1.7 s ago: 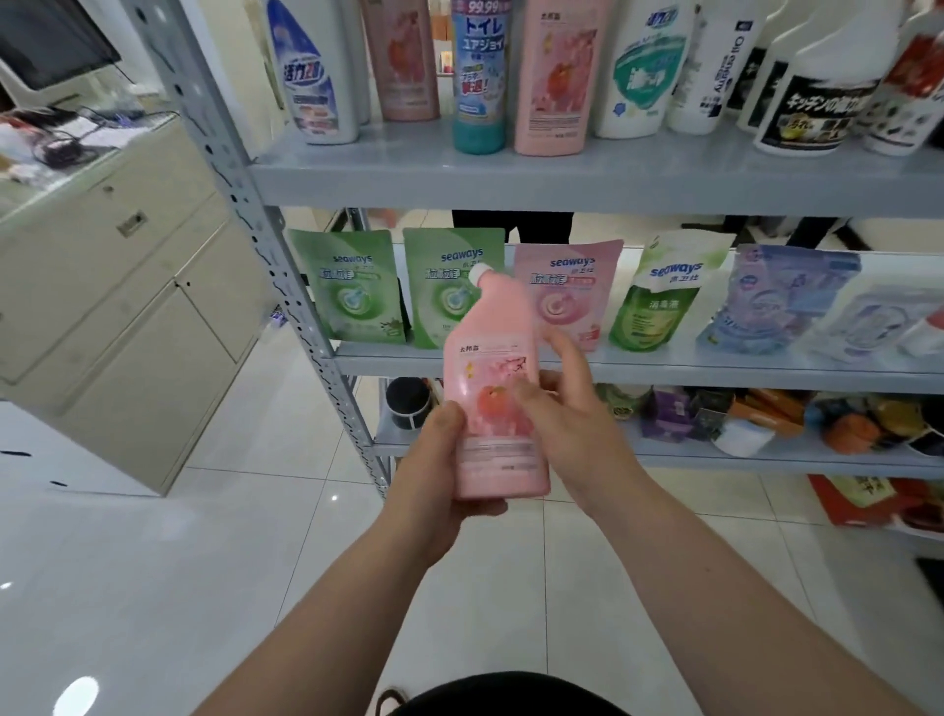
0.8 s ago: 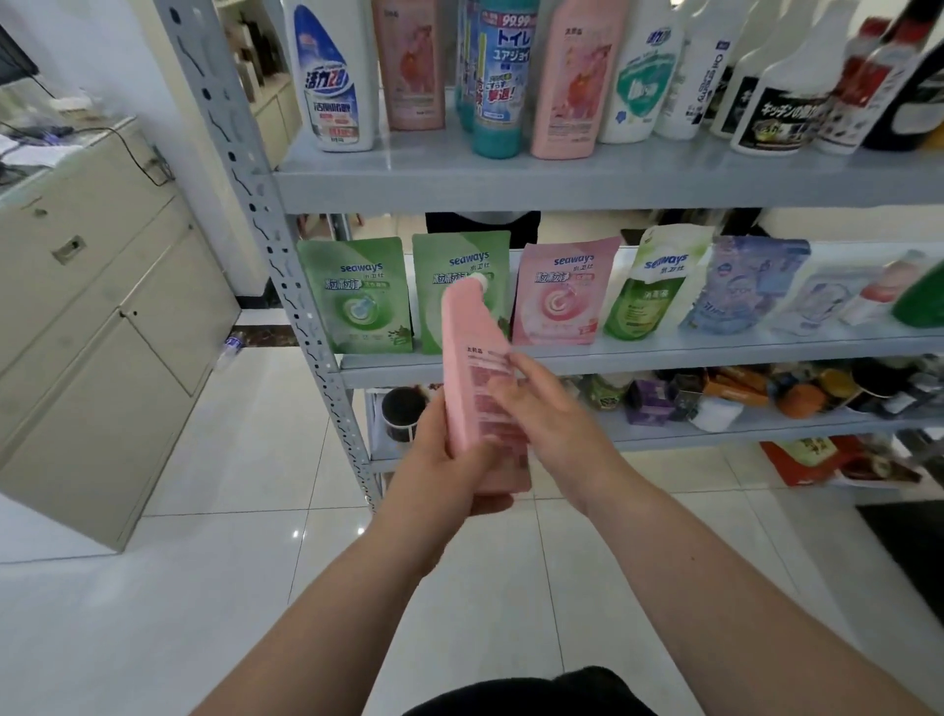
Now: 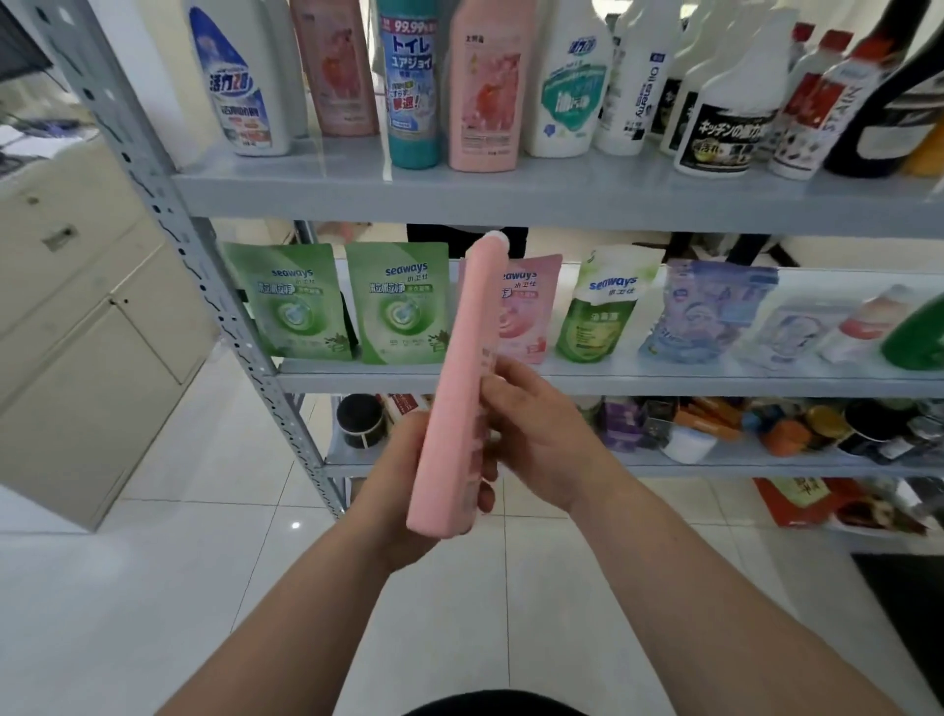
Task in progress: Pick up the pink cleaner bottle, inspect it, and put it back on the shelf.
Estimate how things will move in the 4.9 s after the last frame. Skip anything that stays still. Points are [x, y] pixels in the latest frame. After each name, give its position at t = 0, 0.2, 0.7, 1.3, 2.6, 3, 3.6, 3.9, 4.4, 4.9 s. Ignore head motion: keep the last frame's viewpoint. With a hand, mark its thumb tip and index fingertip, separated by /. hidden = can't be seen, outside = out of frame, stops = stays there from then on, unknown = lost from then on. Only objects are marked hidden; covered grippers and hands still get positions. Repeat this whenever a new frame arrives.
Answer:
pink angled-neck cleaner bottle: [459, 391] [473, 386] [423, 384] [274, 282] [350, 65] [356, 79] [354, 75] stops
left hand: [454, 409]/[497, 432] [449, 380]/[480, 397] [422, 448]/[398, 409] [241, 357]/[208, 326] [285, 152]/[293, 159] [283, 161]/[291, 165] [281, 166]/[288, 167] [281, 166]/[288, 167] [283, 161]/[292, 169] [303, 165]/[301, 154]
right hand: [472, 386]/[465, 369] [457, 409]/[492, 362] [434, 239]/[452, 292] [147, 292]/[221, 190] outside [313, 27]/outside [325, 29]/outside [322, 24]/outside [314, 114]/[286, 29] [461, 154]/[513, 101]

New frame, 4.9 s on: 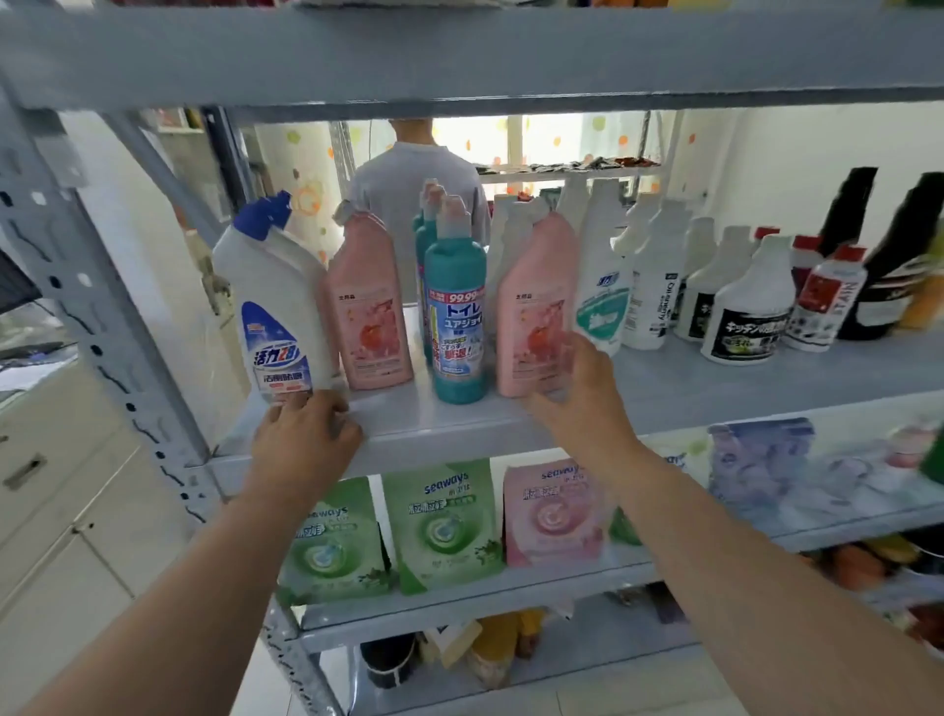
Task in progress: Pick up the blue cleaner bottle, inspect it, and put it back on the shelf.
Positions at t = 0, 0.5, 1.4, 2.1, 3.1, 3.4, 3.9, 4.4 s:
pink angled-neck cleaner bottle: [535, 306] [530, 305] [370, 323] [358, 336] stops
teal cleaner bottle with pink cap: [456, 307] [456, 298] [267, 401] [419, 538] [729, 695] outside outside outside
left hand: [349, 422]/[342, 406] [495, 373]/[429, 319] [319, 492]/[281, 421] [412, 623]/[427, 551] [643, 675]/[683, 681] outside outside outside
right hand: [520, 395]/[559, 337] [525, 364]/[538, 334] [375, 379]/[385, 353] [438, 533]/[443, 493] [693, 678]/[657, 609] [703, 678]/[645, 706] [619, 668]/[601, 661] [562, 713]/[515, 675]

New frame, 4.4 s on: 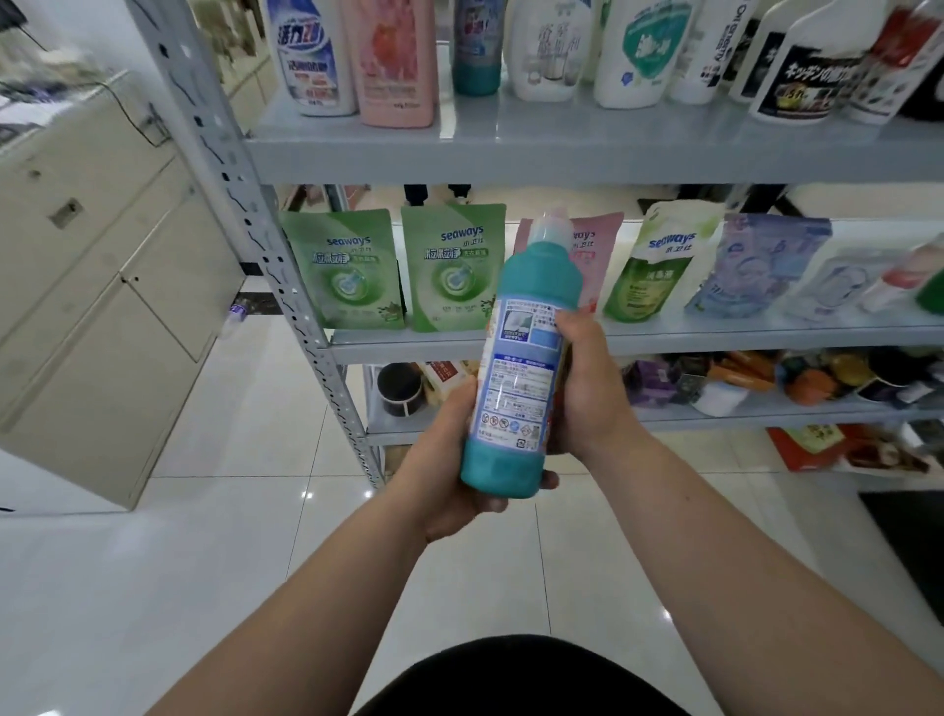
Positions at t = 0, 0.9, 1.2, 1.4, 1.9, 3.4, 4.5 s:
teal cleaner bottle with pink cap: [522, 362] [479, 373] [555, 336] [544, 280] [531, 259] outside outside
teal cleaner bottle with pink cap: [478, 37] [478, 37] [478, 37] [478, 37] [478, 37] outside [476, 11]
left hand: [478, 373]/[549, 399] [475, 446]/[453, 369] [529, 370]/[554, 391] [536, 329]/[534, 323] [500, 291]/[512, 288] [531, 12]/outside [535, 73]/outside
right hand: [546, 309]/[511, 316] [473, 422]/[472, 324] [574, 308]/[508, 281] [537, 282]/[527, 255] [542, 256]/[518, 242] [570, 50]/outside [570, 103]/[630, 28]

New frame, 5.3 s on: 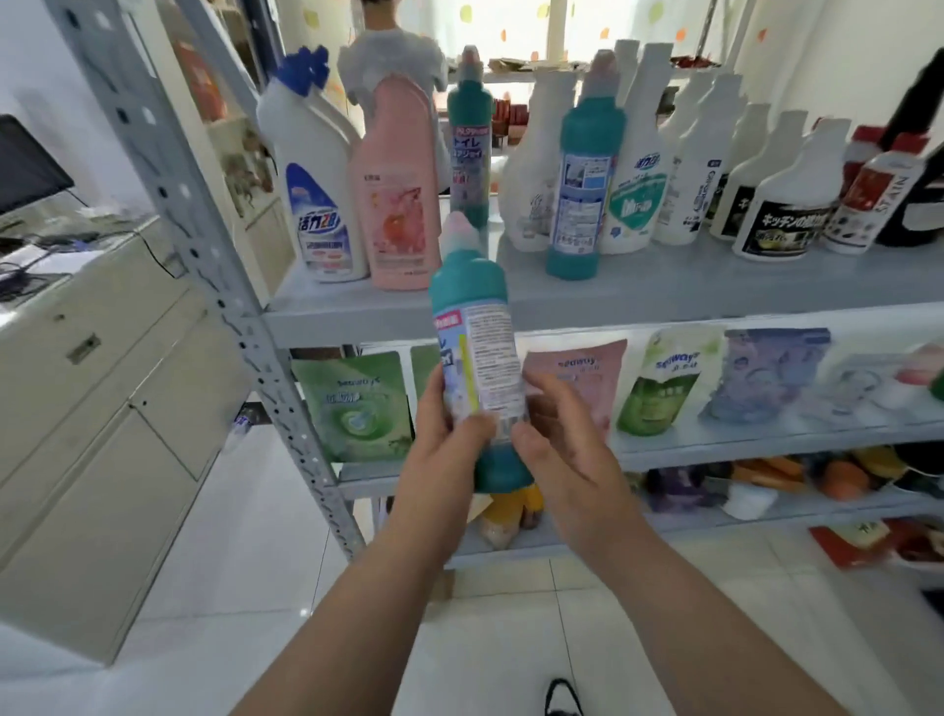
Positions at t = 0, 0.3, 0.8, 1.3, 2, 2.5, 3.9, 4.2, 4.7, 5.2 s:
teal cleaner bottle with pink cap: [479, 362] [503, 472] [563, 500] [675, 501] [753, 468] [641, 518] [470, 511] [530, 382] [644, 171] [646, 179]
left hand: [494, 425]/[480, 359] [440, 489]/[465, 469] [495, 516]/[517, 490] [661, 490]/[664, 495] [697, 519]/[690, 479] [578, 574]/[583, 580] [440, 563]/[440, 532] [494, 463]/[487, 421] [537, 188]/[525, 159] [500, 132]/[443, 93]
right hand: [506, 421]/[508, 373] [499, 502]/[490, 462] [568, 483]/[537, 471] [661, 454]/[616, 465] [751, 438]/[680, 417] [629, 455]/[588, 446] [486, 478]/[485, 428] [513, 409]/[518, 361] [619, 206]/[647, 154] [630, 207]/[654, 154]

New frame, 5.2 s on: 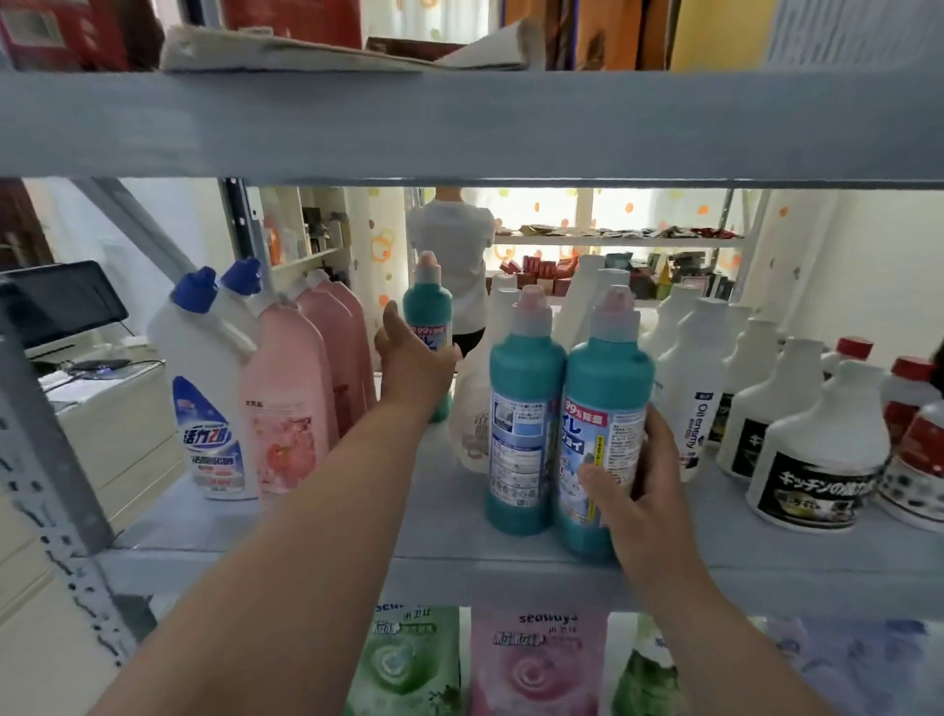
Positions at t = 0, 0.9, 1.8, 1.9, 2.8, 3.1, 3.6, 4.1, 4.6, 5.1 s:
teal cleaner bottle with pink cap: [524, 421] [524, 421] [459, 414] [446, 410] hidden hidden hidden hidden hidden hidden
teal cleaner bottle with pink cap: [603, 435] [596, 440] [519, 443] [501, 441] [387, 394] [394, 373] stops
teal cleaner bottle with pink cap: [428, 337] [423, 360] [370, 449] [344, 463] [254, 482] [247, 494] [230, 538] outside outside outside
left hand: [449, 344]/[392, 302] [442, 369]/[396, 325] [395, 525]/[359, 451] [367, 536]/[334, 461] [267, 551]/[244, 488] [256, 568]/[238, 495] [222, 622]/[196, 543] outside outside outside
right hand: [581, 471]/[617, 400] [565, 479]/[582, 433] [486, 491]/[500, 437] [467, 485]/[487, 435] [349, 447]/[399, 399] [357, 420]/[414, 386] [333, 527]/[369, 466] outside outside outside

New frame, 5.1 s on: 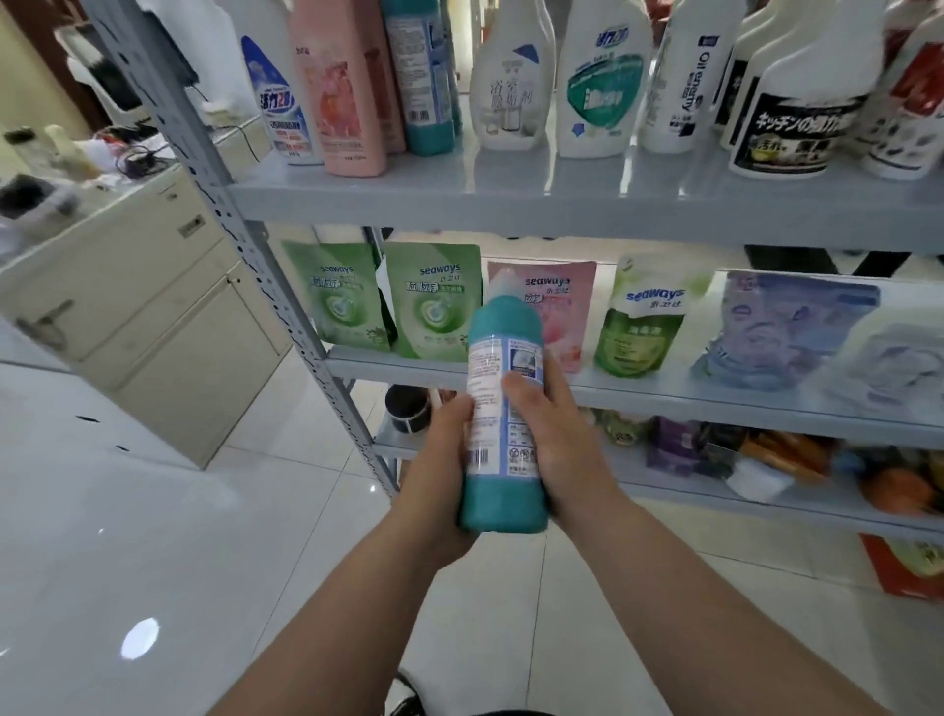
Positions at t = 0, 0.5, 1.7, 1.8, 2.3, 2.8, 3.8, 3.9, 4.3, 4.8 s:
teal cleaner bottle with pink cap: [504, 406] [494, 438] [188, 471] [186, 454] [270, 264] [384, 85] [396, 58] stops
left hand: [477, 398]/[520, 405] [479, 451]/[480, 403] [217, 486]/[311, 461] [207, 461]/[316, 465] [269, 320]/[268, 264] [347, 153]/[361, 102] [383, 244]/[371, 170] [383, 239]/[369, 161] [385, 242]/[367, 163] [483, 155]/[484, 84]
right hand: [500, 372]/[500, 351] [515, 385]/[496, 364] [310, 311]/[289, 327] [311, 282]/[277, 299] [353, 281]/[340, 261] [371, 164]/[420, 102] [389, 171]/[435, 159] [387, 160]/[437, 152] [432, 200]/[456, 173] [544, 171]/[558, 183]

